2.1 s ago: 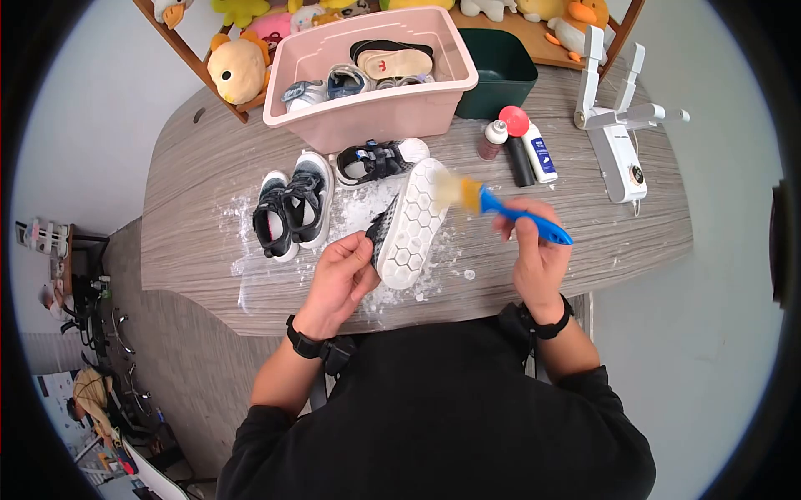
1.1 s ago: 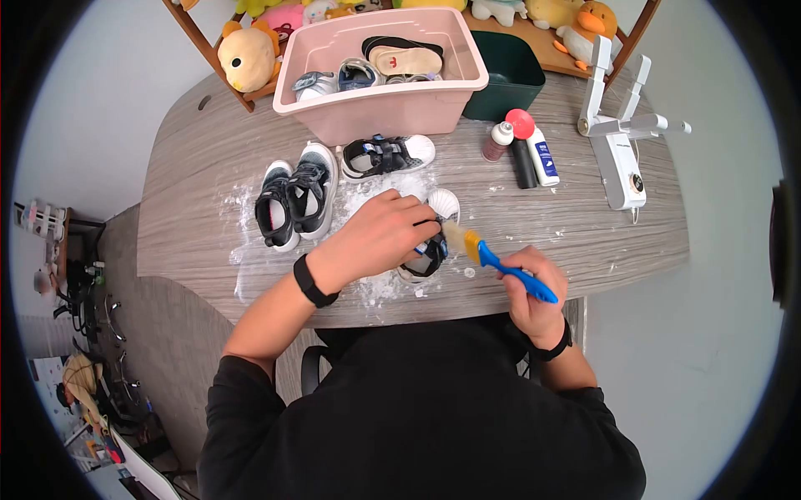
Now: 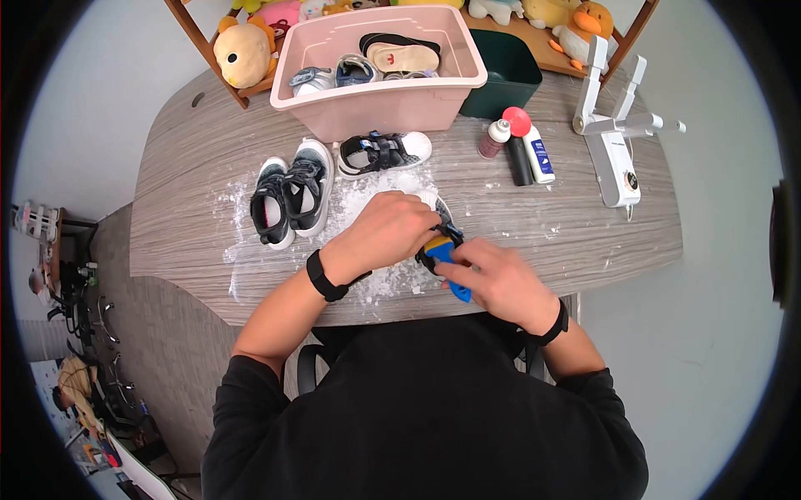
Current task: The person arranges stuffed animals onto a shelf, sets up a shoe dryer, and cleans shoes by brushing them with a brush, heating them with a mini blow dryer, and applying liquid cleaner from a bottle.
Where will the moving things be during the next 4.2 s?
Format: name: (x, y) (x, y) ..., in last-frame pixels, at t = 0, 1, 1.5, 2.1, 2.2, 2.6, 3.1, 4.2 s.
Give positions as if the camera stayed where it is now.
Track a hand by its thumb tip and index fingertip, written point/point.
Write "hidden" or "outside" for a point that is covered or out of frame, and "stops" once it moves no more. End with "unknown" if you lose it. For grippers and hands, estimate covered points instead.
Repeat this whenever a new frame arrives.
blue-handled brush: (446, 259) (449, 266) (495, 265) (511, 250) (513, 250) (528, 254) (486, 237) (418, 232)
white-toed child's sneaker with blue strap tabs: (437, 232) (432, 244) (422, 249) (426, 204) (440, 198) (461, 184) stops
white-toed child's sneaker with blue strap tabs: (383, 151) (383, 151) (383, 151) (383, 151) (383, 151) (383, 151) (388, 206) (383, 250)
left hand: (430, 238)/(430, 227) (427, 248)/(429, 232) (393, 253)/(395, 238) (403, 233)/(398, 219) (418, 222)/(414, 213) (424, 201)/(408, 182) (365, 238)/(362, 233) (392, 275)/(405, 274)
right hand: (455, 286)/(446, 271) (450, 278)/(452, 268) (511, 260)/(504, 260) (531, 241)/(521, 245) (533, 241)/(523, 245) (553, 247)/(540, 248) (495, 231)/(490, 232) (422, 240)/(421, 229)

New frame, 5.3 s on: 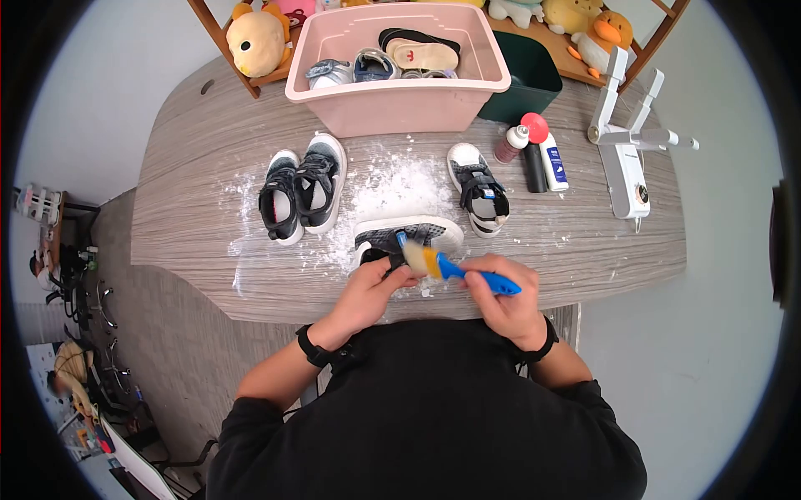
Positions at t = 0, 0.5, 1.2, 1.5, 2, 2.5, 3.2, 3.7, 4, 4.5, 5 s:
blue-handled brush: (456, 270) (474, 262) (442, 277) (463, 239) (454, 267) (454, 275) (461, 285) (434, 263) (435, 273) (446, 277) (432, 265)
white-toed child's sneaker with blue strap tabs: (405, 239) (407, 234) (410, 219) (408, 220) (406, 227) (398, 224) (428, 235) (429, 237) (427, 237) (426, 242) (424, 234)
left hand: (406, 268)/(420, 267) (401, 286)/(408, 264) (387, 246)/(389, 242) (387, 246)/(390, 242) (371, 238)/(381, 240) (384, 259)/(389, 248) (414, 244)/(423, 227) (415, 240)/(421, 229) stops
right hand: (466, 274)/(464, 264) (482, 263)/(483, 253) (455, 287)/(453, 274) (464, 253)/(466, 240) (469, 262)/(463, 255) (468, 273)/(462, 264) (465, 305)/(470, 289) (446, 286)/(434, 274) (441, 289)/(433, 275) (443, 297)/(442, 282) (436, 289)/(430, 275)

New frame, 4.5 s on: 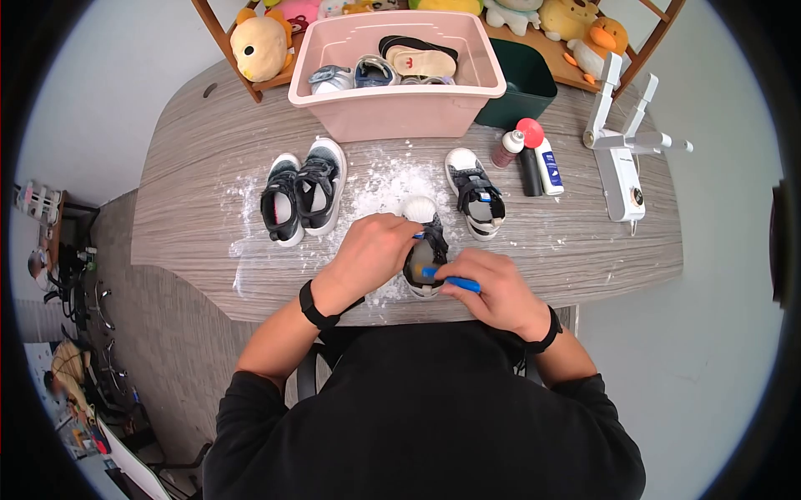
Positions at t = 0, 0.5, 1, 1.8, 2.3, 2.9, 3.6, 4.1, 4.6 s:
blue-handled brush: (443, 276) (430, 265) (444, 275) (554, 216) (495, 198) (478, 216) (467, 212) (460, 226) hidden
white-toed child's sneaker with blue strap tabs: (476, 192) (476, 192) (476, 192) (476, 192) (463, 194) (456, 212) (453, 185) (448, 198) (484, 236)
white-toed child's sneaker with blue strap tabs: (424, 244) (422, 235) (420, 244) (417, 244) (413, 232) (414, 220) (403, 186) (402, 224) (387, 246)
left hand: (412, 241)/(417, 230) (407, 240)/(415, 229) (409, 243)/(416, 231) (405, 257)/(389, 242) (396, 242)/(388, 232) (403, 230)/(388, 224) (382, 218)/(376, 182) (382, 242)/(381, 231) (401, 225)/(384, 181)
right hand: (440, 296)/(439, 281) (433, 289)/(428, 275) (444, 291)/(442, 279) (541, 213)/(538, 221) (485, 213)/(495, 214) (474, 229)/(480, 222) (469, 217)/(481, 197) (461, 228)/(475, 207) (466, 244)/(460, 214)

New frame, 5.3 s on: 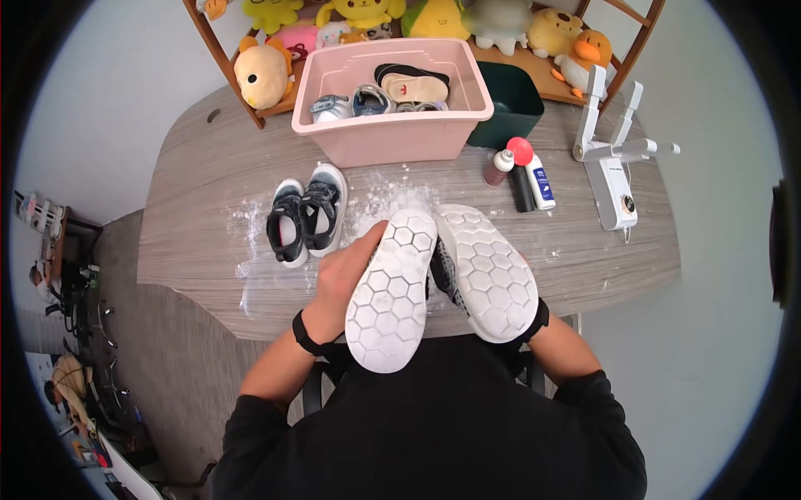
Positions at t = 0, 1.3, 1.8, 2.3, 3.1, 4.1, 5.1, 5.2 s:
blue-handled brush: hidden (487, 205) (494, 204) (519, 219) (493, 246) (318, 237) (448, 187) (496, 225)
white-toed child's sneaker with blue strap tabs: (486, 271) (450, 202) (459, 201) (459, 197) (459, 197) (330, 185) (295, 180) (295, 180)
white-toed child's sneaker with blue strap tabs: (392, 290) (410, 212) (417, 206) (420, 202) (420, 202) (280, 211) (259, 191) (259, 191)
black and grey sneaker with white sole: (324, 209) (324, 209) (324, 209) (324, 209) (321, 204) (258, 276) (361, 246) (393, 230)
black and grey sneaker with white sole: (287, 224) (287, 224) (287, 224) (287, 224) (283, 211) (229, 275) (328, 221) (349, 207)
left hand: (392, 259)/(384, 216) (397, 223)/(385, 233) (407, 215)/(396, 227) (378, 236)/(363, 220) (332, 252)/(318, 232) (273, 318)/(253, 305) (358, 295)/(341, 275) (378, 281)/(364, 261)
right hand: (458, 269)/(460, 242) (471, 212)/(478, 212) (480, 209)/(485, 216) (494, 219)/(498, 222) (468, 240)/(474, 219) (315, 241)/(303, 235) (403, 187)/(397, 179) (480, 200)/(463, 197)

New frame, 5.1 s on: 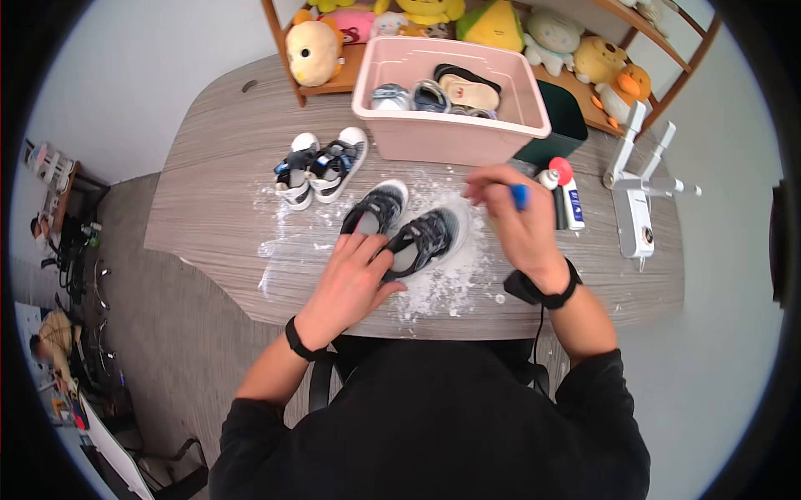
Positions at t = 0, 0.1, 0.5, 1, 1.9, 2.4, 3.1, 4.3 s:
blue-handled brush: (518, 197) (552, 240) (563, 297) (508, 243) (576, 232) (549, 252) (520, 289) (561, 276)
black and grey sneaker with white sole: (421, 241) (450, 230) (465, 239) (472, 257) (477, 260) (480, 247) (479, 239) (482, 241)
black and grey sneaker with white sole: (376, 211) (398, 199) (408, 203) stops
left hand: (399, 290)/(386, 268) (419, 278)/(410, 257) (430, 278)/(429, 259) (450, 306)/(460, 280) (439, 299)/(442, 289) (443, 286)/(450, 275) (454, 271)/(460, 262) (433, 248)/(448, 244)
right hand: (477, 190)/(469, 181) (543, 215)/(525, 209) (581, 270)/(559, 280) (536, 226)/(517, 232) (578, 224)/(572, 230) (556, 255)/(550, 261) (531, 271)/(523, 273) (567, 259)/(559, 264)

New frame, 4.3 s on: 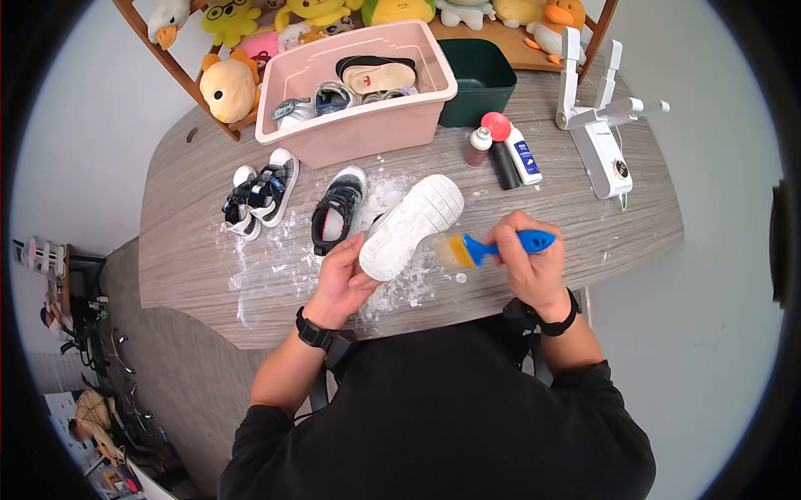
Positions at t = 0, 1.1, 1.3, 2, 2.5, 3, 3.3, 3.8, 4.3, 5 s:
blue-handled brush: (491, 247) (497, 243) (491, 244) (421, 254) (422, 271) (481, 240) (497, 249) (454, 216) (444, 217) (358, 250)
black and grey sneaker with white sole: (411, 226) (396, 221) (401, 221) (416, 226) (416, 230) (423, 210) (422, 205) (423, 177) (426, 184) (426, 184)
black and grey sneaker with white sole: (338, 210) (338, 210) (338, 210) (338, 210) (338, 210) (338, 210) (340, 201) (362, 234) (367, 240) (373, 277)
left hand: (364, 246)/(378, 238) (406, 264)/(401, 247) (411, 267)/(409, 246) (414, 234)/(407, 229) (411, 239)/(416, 222) (423, 220)/(424, 195) (353, 230)/(340, 208) (336, 265)/(336, 253) (357, 271)/(354, 267) (368, 306)/(366, 305)
right hand: (492, 227)/(487, 234) (507, 221)/(496, 237) (497, 224)/(490, 237) (421, 272)/(421, 263) (419, 282)/(429, 267) (493, 238)/(496, 236) (512, 246)/(511, 245) (446, 217)/(451, 215) (446, 206)/(445, 212) (366, 240)/(363, 243)

